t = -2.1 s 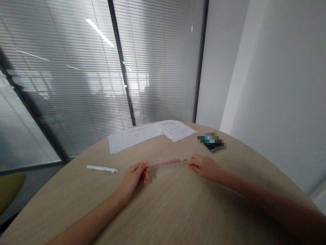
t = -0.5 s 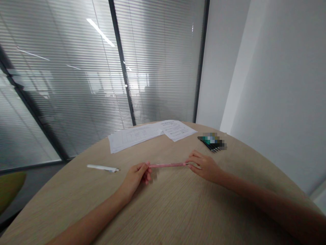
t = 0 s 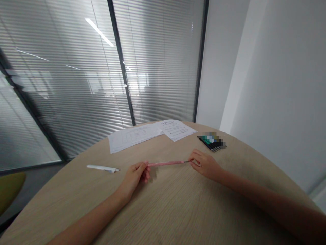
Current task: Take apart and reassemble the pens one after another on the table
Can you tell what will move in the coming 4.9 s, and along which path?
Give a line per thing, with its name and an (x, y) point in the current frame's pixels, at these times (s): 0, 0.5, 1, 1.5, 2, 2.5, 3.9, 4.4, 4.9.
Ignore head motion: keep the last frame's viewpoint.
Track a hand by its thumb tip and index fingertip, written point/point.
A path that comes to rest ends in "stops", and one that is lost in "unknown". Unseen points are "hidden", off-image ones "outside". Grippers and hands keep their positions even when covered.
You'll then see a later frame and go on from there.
pink pen barrel: (163, 164) (163, 163) (163, 165) (160, 158) (159, 159) (167, 169) (171, 175) stops
thin pen refill: (185, 162) (185, 161) (185, 163) (183, 154) (188, 146) (186, 148) (185, 158) stops
left hand: (150, 162)/(151, 172) (149, 162)/(151, 171) (149, 162)/(151, 172) (146, 160)/(148, 168) (146, 160)/(148, 167) (152, 168)/(153, 174) (155, 178)/(157, 180) stops
right hand: (191, 162)/(189, 163) (192, 163)/(190, 163) (190, 165)/(184, 165) (196, 153)/(194, 155) (199, 149)/(198, 150) (198, 151)/(197, 152) (195, 164)/(193, 165) (195, 165)/(191, 161) (195, 161)/(192, 163)

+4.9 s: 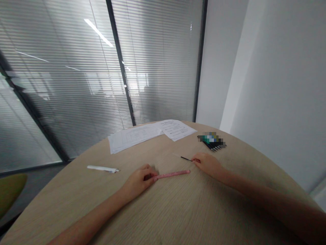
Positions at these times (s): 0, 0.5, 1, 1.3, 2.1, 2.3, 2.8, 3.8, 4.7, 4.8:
pink pen barrel: (171, 175) (170, 174) (170, 174) (170, 174) (170, 175) (170, 174) (162, 160) (155, 155) (164, 161) (168, 165)
small metal spring: hidden (194, 161) (192, 157) (191, 155) (185, 153) stops
left hand: (156, 178)/(158, 180) (156, 176)/(157, 178) (156, 177)/(157, 179) (156, 177)/(158, 179) (156, 178)/(158, 180) (156, 176)/(157, 179) (147, 161)/(147, 168) (141, 158)/(143, 162) (150, 166)/(151, 164) (154, 172)/(155, 172)
right hand: (195, 161)/(192, 163) (197, 159)/(194, 161) (197, 158)/(195, 159) (193, 155)/(192, 157) (189, 151)/(189, 153) (194, 160)/(194, 163) (194, 160)/(194, 163) (196, 157)/(196, 159) (198, 151)/(198, 155) (195, 156)/(195, 159)

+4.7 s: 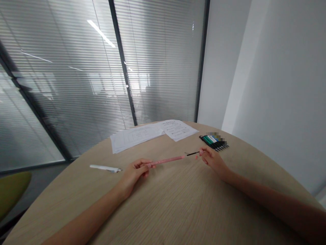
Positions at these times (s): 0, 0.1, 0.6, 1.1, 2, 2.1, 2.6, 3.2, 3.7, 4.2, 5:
pink pen barrel: (166, 161) (170, 165) (171, 170) (170, 169) (168, 165) (167, 165) (164, 162) (167, 166) (167, 166) (167, 167) (169, 168)
thin pen refill: (188, 154) (190, 158) (190, 164) (190, 164) (187, 161) (185, 160) (184, 158) (187, 164) (187, 164) (188, 164) (189, 166)
small metal spring: (186, 153) (186, 153) (186, 153) (186, 153) (186, 153) (186, 153) (189, 150) (194, 161) (191, 163) (191, 163) (191, 166)
left hand: (152, 165)/(153, 164) (156, 172)/(157, 172) (158, 176)/(160, 176) (158, 175)/(159, 175) (156, 170)/(157, 171) (156, 169)/(156, 170) (154, 167)/(155, 168) (156, 170)/(156, 170) (156, 170)/(156, 171) (157, 171)/(156, 173) (158, 172)/(158, 174)
right hand: (200, 151)/(200, 155) (197, 156)/(197, 159) (193, 164)/(193, 167) (193, 165)/(192, 166) (196, 152)/(195, 155) (191, 153)/(191, 154) (192, 151)/(191, 153) (197, 163)/(195, 164) (196, 165)/(194, 166) (197, 164)/(195, 165) (196, 168)/(190, 163)

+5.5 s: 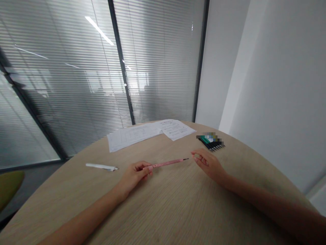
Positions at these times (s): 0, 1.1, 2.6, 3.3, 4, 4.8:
pink pen barrel: (165, 163) (165, 165) (168, 169) stops
pink pen tip cone: (196, 156) (191, 162) (191, 167) stops
right hand: (196, 159)/(191, 155) (190, 163)/(191, 163) (190, 168)/(187, 169) (190, 167)/(190, 170) (188, 169)/(187, 167) (188, 170)/(189, 172)

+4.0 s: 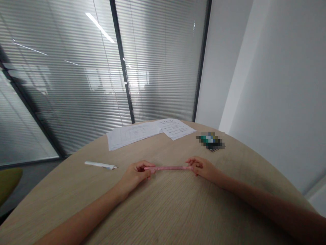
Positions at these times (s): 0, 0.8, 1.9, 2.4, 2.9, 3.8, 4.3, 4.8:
left hand: (155, 170)/(155, 168) (156, 171)/(156, 168) (156, 171)/(156, 169) (156, 171)/(156, 170) (157, 173)/(157, 173) (158, 176)/(158, 176) (156, 173)/(157, 175) (156, 171)/(158, 171)
right hand: (188, 169)/(187, 166) (188, 170)/(189, 171) (188, 170)/(189, 173) (187, 170)/(188, 171) (188, 169)/(188, 171) (190, 166)/(190, 171) (190, 171)/(190, 172) (194, 165)/(195, 166)

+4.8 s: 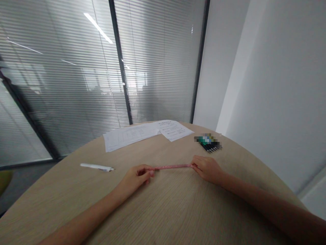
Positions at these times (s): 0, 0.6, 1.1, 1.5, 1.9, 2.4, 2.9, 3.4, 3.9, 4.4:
pink pen barrel: (171, 167) (201, 148) stops
white click pen: (97, 167) (97, 167) (97, 167) (97, 167) (97, 167) (103, 161) (145, 153) (144, 178) hidden (125, 181)
left hand: (154, 172)/(155, 173) (153, 172)/(155, 172) (154, 172)/(156, 173) (154, 173)/(156, 177) (116, 162)/(120, 165) (106, 167)/(110, 172) (137, 156)/(138, 155) (142, 159)/(141, 160) (130, 154)/(127, 164) (119, 147)/(125, 162)
right hand: (192, 166)/(193, 168) (204, 151)/(206, 155) (206, 152)/(208, 155) (206, 151)/(208, 155) (205, 152)/(208, 156) (205, 156)/(206, 157) (203, 158)/(205, 159) (201, 158)/(204, 160) stops

